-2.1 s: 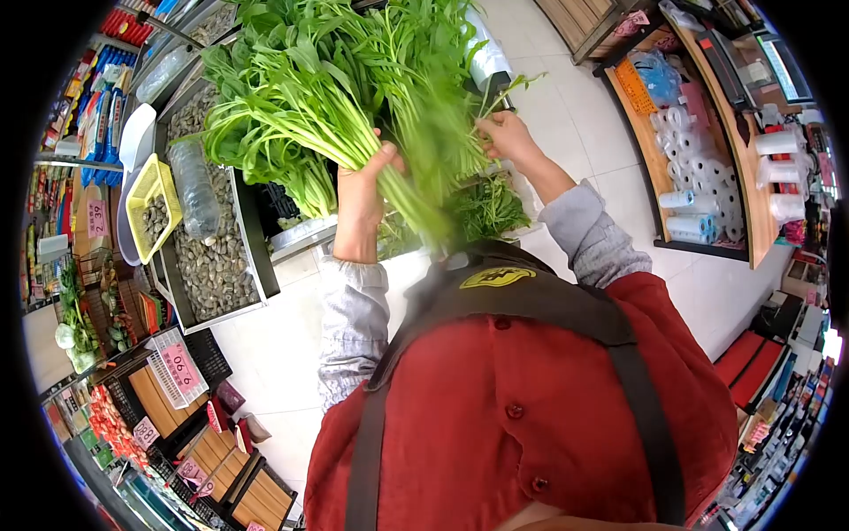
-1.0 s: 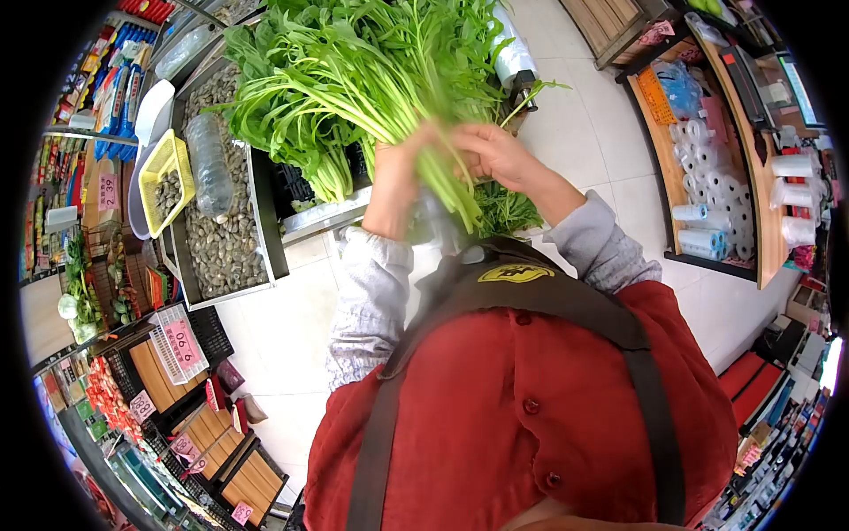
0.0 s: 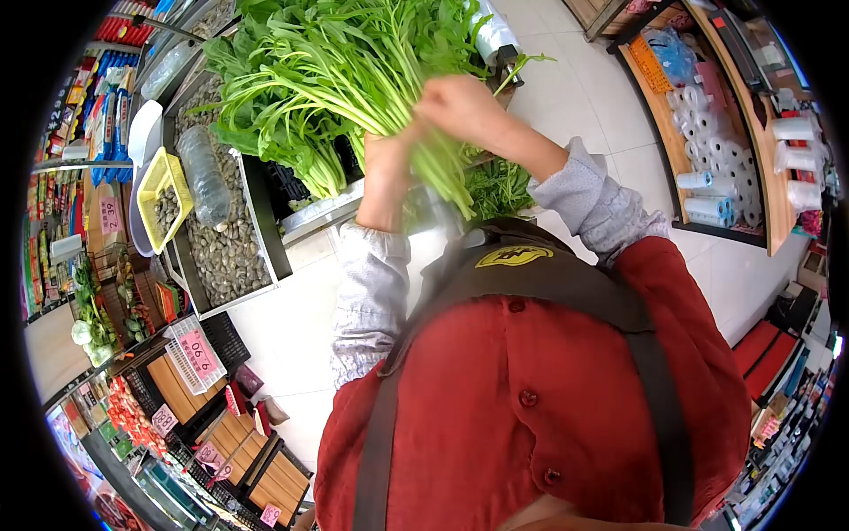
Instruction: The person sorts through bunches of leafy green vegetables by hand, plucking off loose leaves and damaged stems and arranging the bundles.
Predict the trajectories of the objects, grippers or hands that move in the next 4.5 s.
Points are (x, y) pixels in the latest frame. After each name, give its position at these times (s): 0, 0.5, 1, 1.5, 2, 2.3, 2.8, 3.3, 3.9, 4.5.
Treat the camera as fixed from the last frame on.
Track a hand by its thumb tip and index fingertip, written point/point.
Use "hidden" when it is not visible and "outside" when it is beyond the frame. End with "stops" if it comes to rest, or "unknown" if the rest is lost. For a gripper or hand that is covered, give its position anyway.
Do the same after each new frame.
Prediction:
bunch of long-stemmed water spinach: (366, 96) (364, 93) (346, 94) (360, 90) (367, 82) (372, 81) (378, 78) (380, 80) stops
single water spinach stalk: (509, 77) (509, 77) (509, 77) (476, 40) (458, 30) (452, 30) hidden hidden hidden hidden
left hand: (427, 121)/(417, 107) (414, 115)/(408, 106) (388, 108)/(380, 89) (417, 117)/(406, 102) (424, 107)/(417, 96) (437, 108)/(437, 100) (439, 108)/(434, 94) (436, 100)/(426, 90) (435, 94)/(427, 86) (443, 101)/(433, 87)
right hand: (419, 109)/(430, 108) (460, 116)/(464, 119) (497, 123)/(503, 123) (458, 89)/(467, 87) (446, 74)/(446, 75) (449, 61)/(450, 71) (433, 81)/(436, 91) (444, 113)/(449, 115) (455, 106)/(460, 112) (450, 87)/(451, 88)

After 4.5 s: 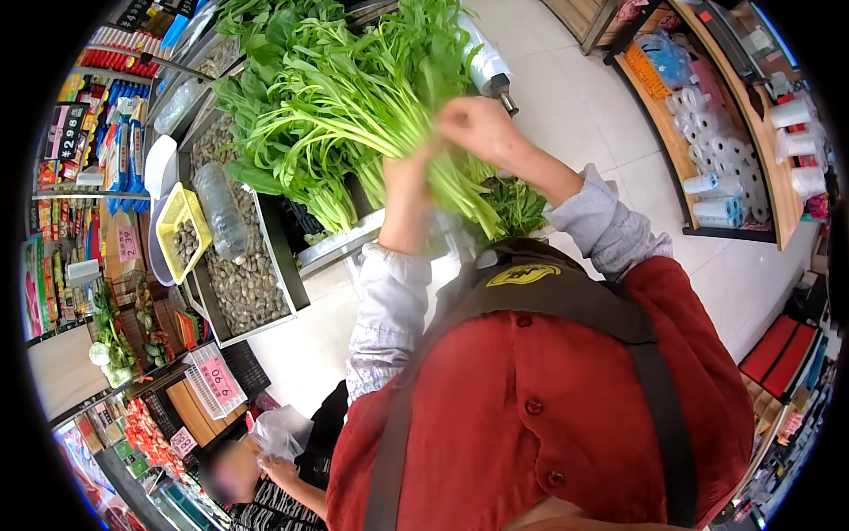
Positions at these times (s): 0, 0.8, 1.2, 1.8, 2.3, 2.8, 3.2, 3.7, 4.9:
bunch of long-stemmed water spinach: (382, 122) (368, 134) (336, 140) (340, 146) (363, 135) (371, 131) (353, 140) (350, 138) (340, 155)
left hand: (437, 139)/(428, 126) (409, 147)/(406, 136) (377, 165)/(369, 137) (382, 172)/(375, 144) (420, 153)/(412, 138) (418, 147)/(417, 139) (400, 156)/(396, 143) (401, 168)/(399, 152) (376, 181)/(373, 155)
right hand: (441, 127)/(444, 127) (507, 156)/(506, 155) (501, 172)/(507, 175) (448, 136)/(453, 139) (431, 150)/(430, 151) (433, 150)/(450, 155) (485, 185)/(493, 182) (399, 142)/(396, 133) (451, 171)/(462, 167)

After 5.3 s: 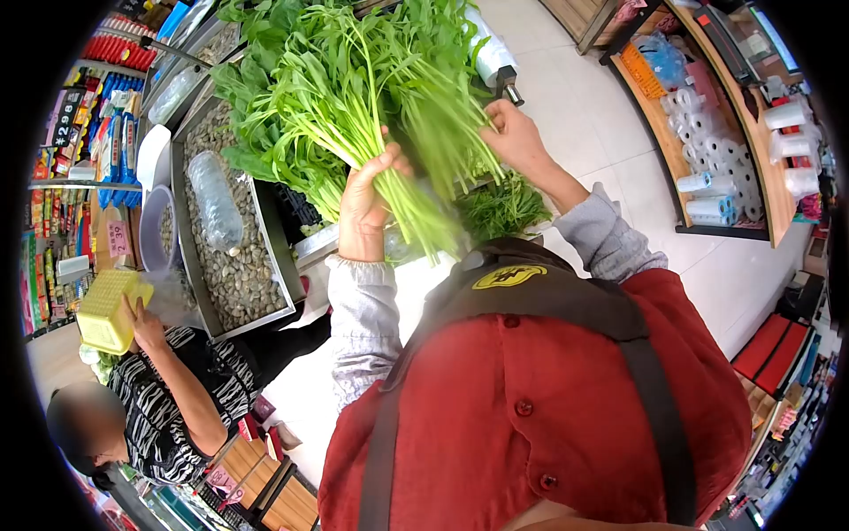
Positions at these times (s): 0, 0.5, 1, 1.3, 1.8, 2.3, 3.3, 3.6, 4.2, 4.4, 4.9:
bunch of long-stemmed water spinach: (348, 130) (352, 126) (373, 115) (380, 117) (378, 122) (370, 121) (365, 123) (364, 118) (363, 114) (358, 114) (349, 121)
left hand: (388, 156)/(385, 131) (401, 145)/(391, 125) (431, 132)/(421, 120) (433, 135)/(425, 125) (429, 141)/(425, 132) (423, 141)/(420, 132) (417, 144)/(412, 134) (415, 140)/(413, 133) (413, 140)/(415, 136) (403, 143)/(406, 130) (372, 147)/(373, 109)
right hand: (479, 132)/(488, 121) (501, 109)/(506, 88) (464, 148)/(463, 124) (451, 153)/(449, 139) (442, 135)/(439, 128) (441, 142)/(444, 137) (422, 93)/(428, 92) (418, 103)/(421, 97) (420, 103)/(423, 101) (459, 83)/(461, 82) (520, 198)/(516, 193)

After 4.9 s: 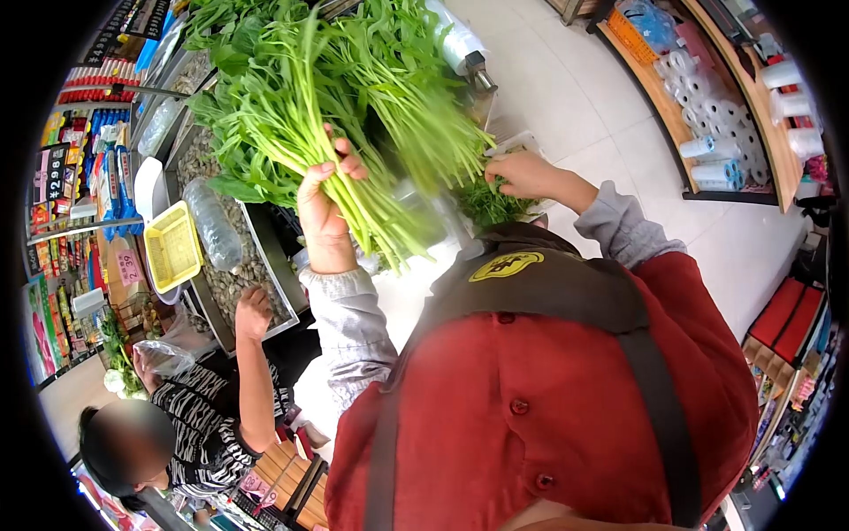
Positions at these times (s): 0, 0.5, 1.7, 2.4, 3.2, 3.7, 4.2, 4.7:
bunch of long-stemmed water spinach: (305, 146) (314, 142) (353, 133) (360, 126) (338, 128) (302, 141) (300, 149) (321, 140)
left hand: (330, 168)/(329, 127) (357, 165)/(353, 133) (412, 141)/(401, 128) (418, 141)/(405, 126) (387, 152)/(387, 134) (331, 183)/(330, 142) (322, 197)/(323, 149) (353, 172)/(354, 138)
right hand: (503, 188)/(497, 183) (445, 142)/(459, 133) (439, 172)/(444, 181) (447, 132)/(454, 134) (470, 138)/(471, 144) (470, 155)/(478, 151) (422, 133)/(428, 134) (410, 125)/(408, 124)

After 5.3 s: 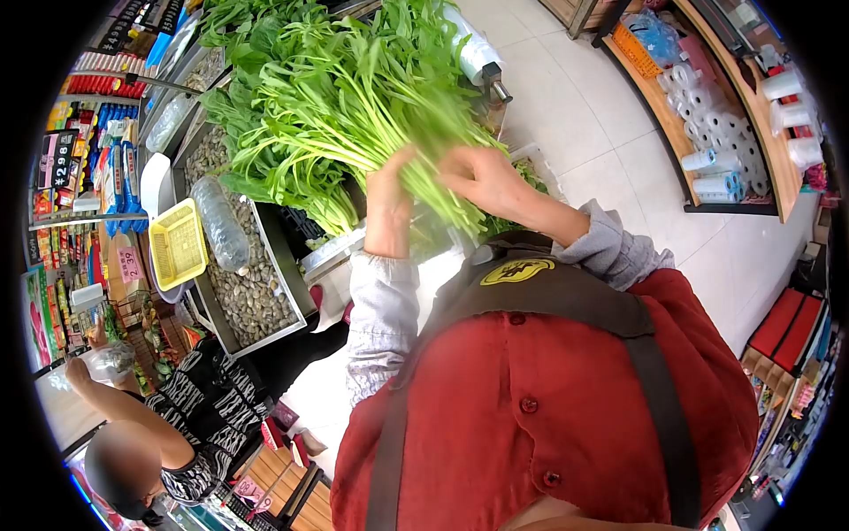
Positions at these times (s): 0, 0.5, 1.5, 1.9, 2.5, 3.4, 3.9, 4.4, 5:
bunch of long-stemmed water spinach: (366, 133) (370, 127) (350, 133) (336, 134) (343, 137) (368, 137) (372, 134) stops
left hand: (407, 148)/(410, 142) (408, 141)/(406, 137) (397, 155)/(402, 150) (371, 161)/(368, 132) (380, 159)/(374, 139) (421, 151)/(418, 143) (419, 149)/(417, 140) (423, 144)/(414, 133) (416, 144)/(412, 135)
right hand: (443, 180)/(450, 175) (452, 164)/(450, 156) (417, 136)/(421, 135) (503, 211)/(498, 210) (476, 140)/(487, 137) (436, 161)/(436, 157) (443, 177)/(445, 167) (452, 174)/(451, 163) (488, 150)/(483, 140)

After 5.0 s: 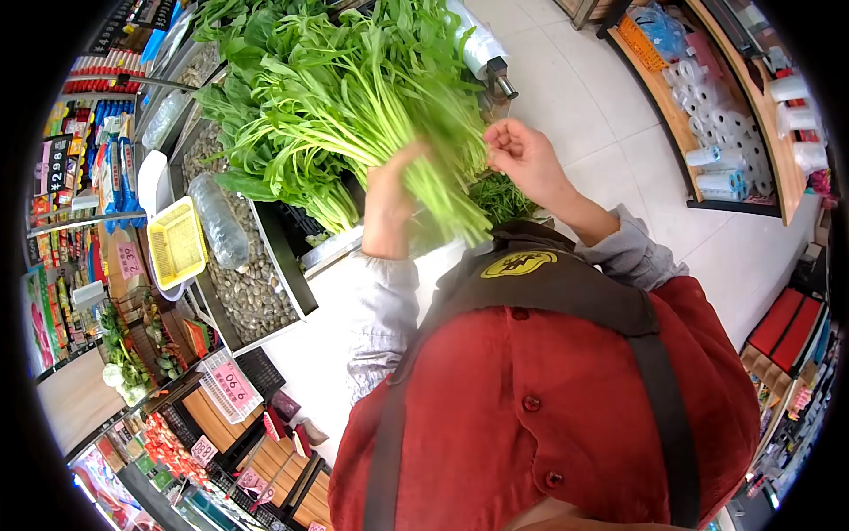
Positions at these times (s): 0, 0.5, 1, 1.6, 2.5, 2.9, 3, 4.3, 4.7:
bunch of long-stemmed water spinach: (369, 130) (340, 134) (348, 139) (360, 133) (336, 137) (355, 133) (352, 139) (327, 134) (329, 133)
left hand: (418, 145)/(414, 135) (371, 169)/(376, 146) (397, 164)/(390, 145) (405, 153)/(401, 141) (378, 171)/(376, 136) (405, 166)/(401, 146) (408, 171)/(402, 149) (406, 200)/(381, 187) (400, 198)/(379, 183)
right hand: (494, 151)/(488, 141) (447, 157)/(446, 145) (378, 136)/(392, 135) (404, 139)/(400, 123) (485, 192)/(484, 180) (411, 182)/(411, 144) (417, 194)/(408, 151) (350, 197)/(350, 169) (341, 173)/(345, 148)

